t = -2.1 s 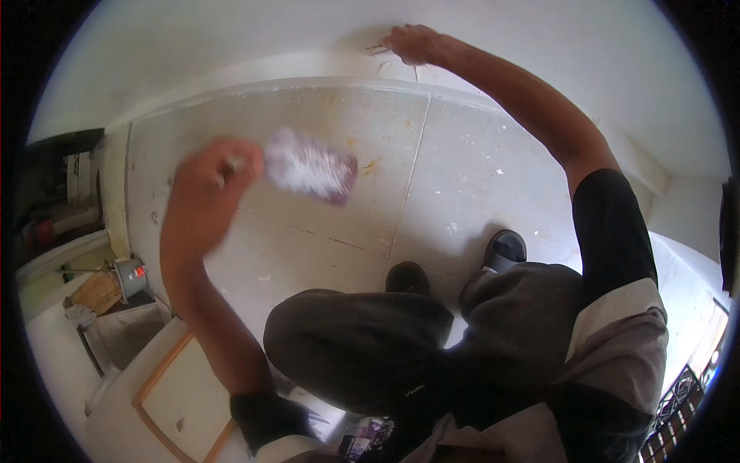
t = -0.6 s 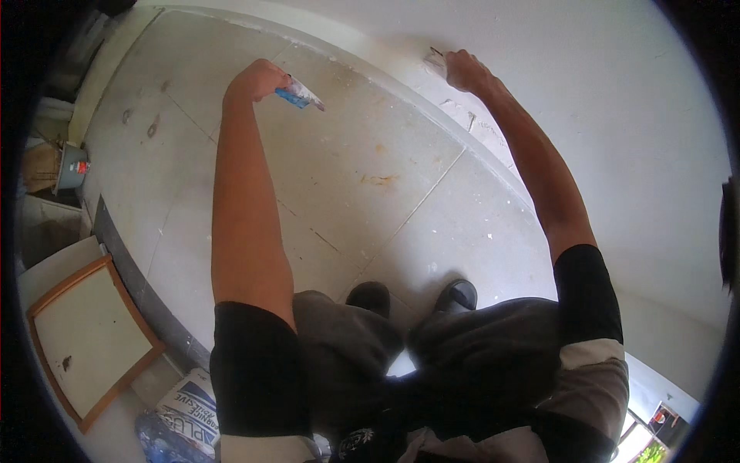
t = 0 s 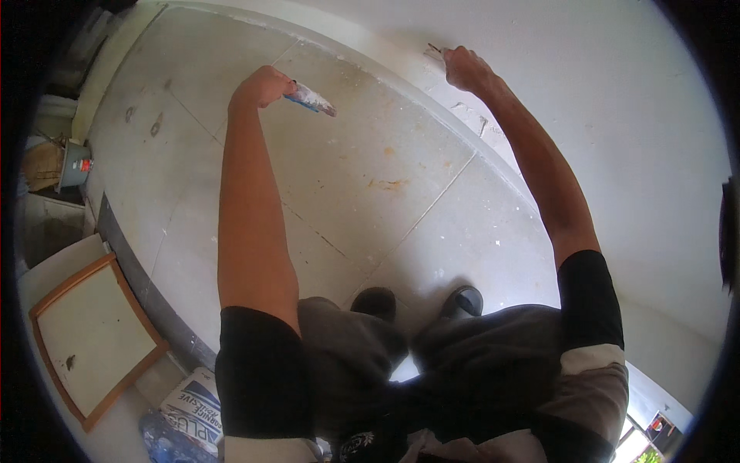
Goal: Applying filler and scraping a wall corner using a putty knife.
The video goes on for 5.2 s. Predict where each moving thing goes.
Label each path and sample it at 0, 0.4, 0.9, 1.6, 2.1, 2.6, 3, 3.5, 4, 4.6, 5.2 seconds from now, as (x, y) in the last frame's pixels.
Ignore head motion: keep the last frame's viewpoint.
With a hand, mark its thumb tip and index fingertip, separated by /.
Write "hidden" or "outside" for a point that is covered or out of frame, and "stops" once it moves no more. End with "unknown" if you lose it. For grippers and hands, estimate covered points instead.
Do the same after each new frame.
blue-edged putty knife with white filler: (309, 98) (306, 99) (296, 105) (290, 110) (285, 110) (284, 111) (280, 115) (279, 114) (281, 112) (275, 114) (251, 128)
wide metal scraper: (437, 54) (429, 56) (419, 49) (405, 36) (406, 36) (396, 30) (390, 31) (389, 32) (399, 37) (367, 31) (370, 44)
left hand: (293, 86)/(289, 91) (290, 90)/(286, 93) (282, 95)/(279, 98) (276, 99)/(271, 103) (272, 101)/(268, 104) (270, 102)/(266, 106) (269, 105)/(265, 109) (266, 104)/(263, 107) (268, 102)/(264, 105) (254, 109)/(251, 110) (237, 118)/(235, 120)
right hand: (453, 72)/(449, 64) (447, 70)/(444, 63) (437, 61)/(432, 53) (424, 50)/(419, 42) (421, 48)/(418, 42) (415, 44)/(410, 35) (405, 37)/(396, 28) (404, 37)/(394, 35) (416, 41)/(409, 36) (397, 32)/(379, 28) (388, 31)/(375, 33)

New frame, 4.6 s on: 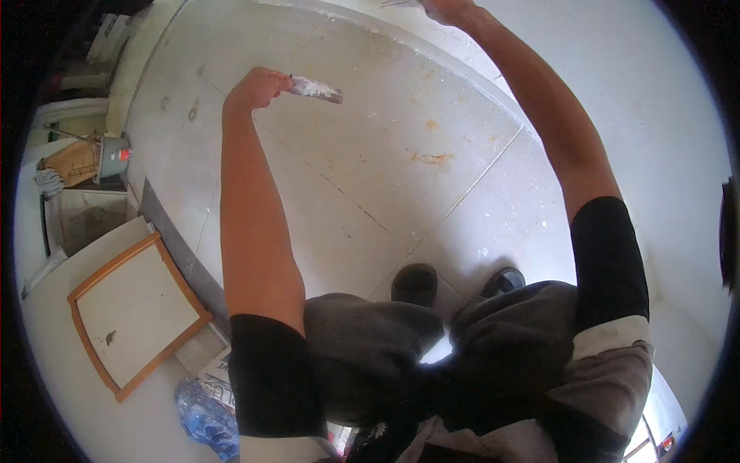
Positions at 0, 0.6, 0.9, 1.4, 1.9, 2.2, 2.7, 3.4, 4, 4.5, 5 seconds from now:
blue-edged putty knife with white filler: (314, 89) (291, 104) (314, 87) (309, 83) (310, 76) (302, 78) (288, 98) (307, 83) stops
wide metal scraper: (402, 3) (407, 17) (410, 25) (418, 21) (427, 17) (432, 15) (423, 24) (440, 13) (463, 36) (457, 30) (468, 39)
left hand: (292, 85)/(290, 86) (276, 95)/(274, 97) (288, 82)/(286, 85) (284, 75)/(282, 77) (285, 65)/(284, 68) (277, 69)/(276, 71) (272, 85)/(272, 89) (285, 75)/(283, 76) (281, 79)/(280, 82) (283, 75)/(281, 78) (290, 69)/(287, 72)
right hand: (433, 3)/outside (424, 3)/(412, 6) (434, 9)/(431, 12) unknown

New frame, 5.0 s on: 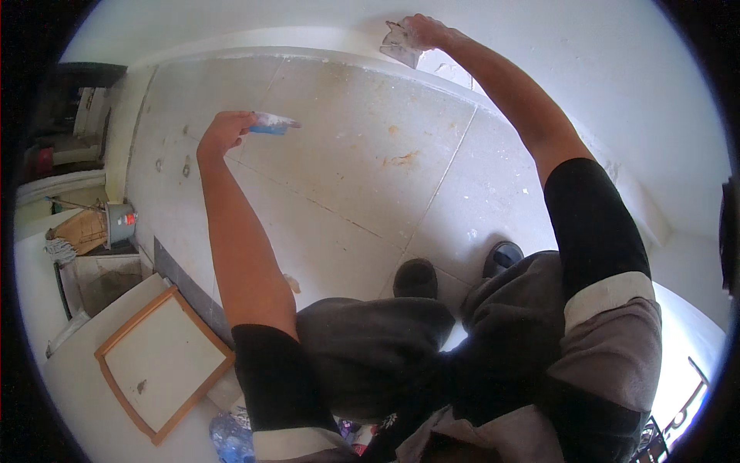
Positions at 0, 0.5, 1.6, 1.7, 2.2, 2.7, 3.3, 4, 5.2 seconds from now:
wide metal scraper: (400, 45) (405, 44) (425, 81) (426, 75) (422, 73) stops
right hand: (400, 36)/(405, 27) (407, 36)/(408, 30) (413, 99)/(412, 75) (413, 96)/(413, 73) (417, 89)/(410, 74) (423, 90)/(417, 75) stops

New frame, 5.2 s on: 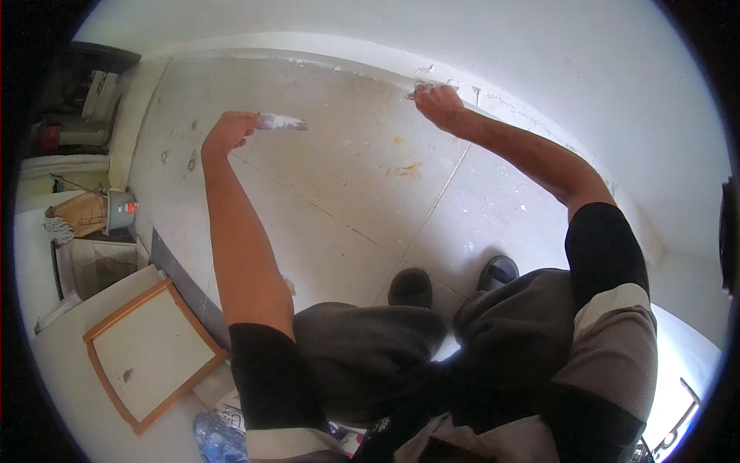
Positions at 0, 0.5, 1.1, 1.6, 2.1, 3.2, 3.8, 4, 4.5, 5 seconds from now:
blue-edged putty knife with white filler: (281, 123) (282, 123) (279, 129) (278, 130) (284, 127) (278, 132) (280, 128) (272, 135) stops
wide metal scraper: (428, 88) (430, 85) (429, 79) (428, 78) (384, 78) (403, 48) (409, 46) (407, 56) (410, 43) (384, 33)
right hand: (429, 101)/(427, 94) (429, 98)/(427, 87) (424, 97)/(422, 90) (422, 95)/(418, 84) (388, 82)/(379, 79) (421, 54)/(417, 50) (422, 53)/(419, 48) (423, 64)/(419, 58) (424, 48)/(421, 43) (399, 41)/(398, 39)

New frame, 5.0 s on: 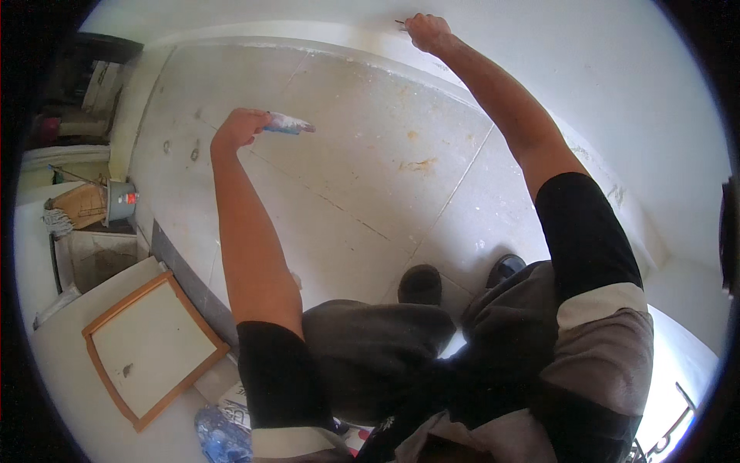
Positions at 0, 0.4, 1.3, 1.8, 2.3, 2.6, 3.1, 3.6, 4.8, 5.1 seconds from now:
blue-edged putty knife with white filler: (288, 124) (284, 128) (284, 125) (285, 119) (292, 113) (282, 127) (294, 118) (297, 117) (302, 111) (293, 119)
wide metal scraper: (402, 25) (403, 42) (426, 57) (438, 63) (416, 44) (413, 52) (436, 54) (429, 58) (412, 48) (423, 67)
right hand: (417, 35)/(416, 32) (420, 48)/(417, 45) (443, 55)/(440, 53) (452, 60)/(449, 57) (420, 42)/(429, 38) (417, 48)/(423, 44) (426, 44)/(433, 34) (416, 49)/(418, 36) (421, 44)/(422, 42) (439, 57)/(430, 59)

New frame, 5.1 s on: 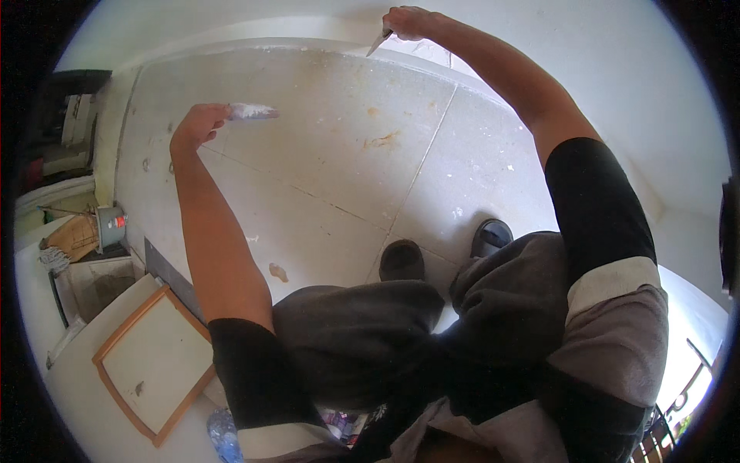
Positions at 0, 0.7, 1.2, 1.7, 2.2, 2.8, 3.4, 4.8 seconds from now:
blue-edged putty knife with white filler: (252, 112) (261, 95) (254, 99) (251, 99) (255, 91) (251, 97) stops
wide metal scraper: (379, 42) (415, 44) (434, 51) (465, 60) (464, 54) (476, 59) (471, 56) (469, 40)
left hand: (229, 110)/(229, 112) (237, 89)/(237, 92) (228, 96)/(230, 96) (227, 94)/(227, 95) (231, 85)/(232, 87) (228, 91)/(229, 94) (227, 89)/(227, 90) (226, 90)/(225, 89)
right hand: (395, 29)/(386, 32) (437, 31)/(431, 34) (455, 37)/(448, 40) (489, 53)/(482, 54) (488, 47)/(481, 44) (475, 44)/(479, 40) (466, 42)/(472, 36) (483, 39)/(474, 32)

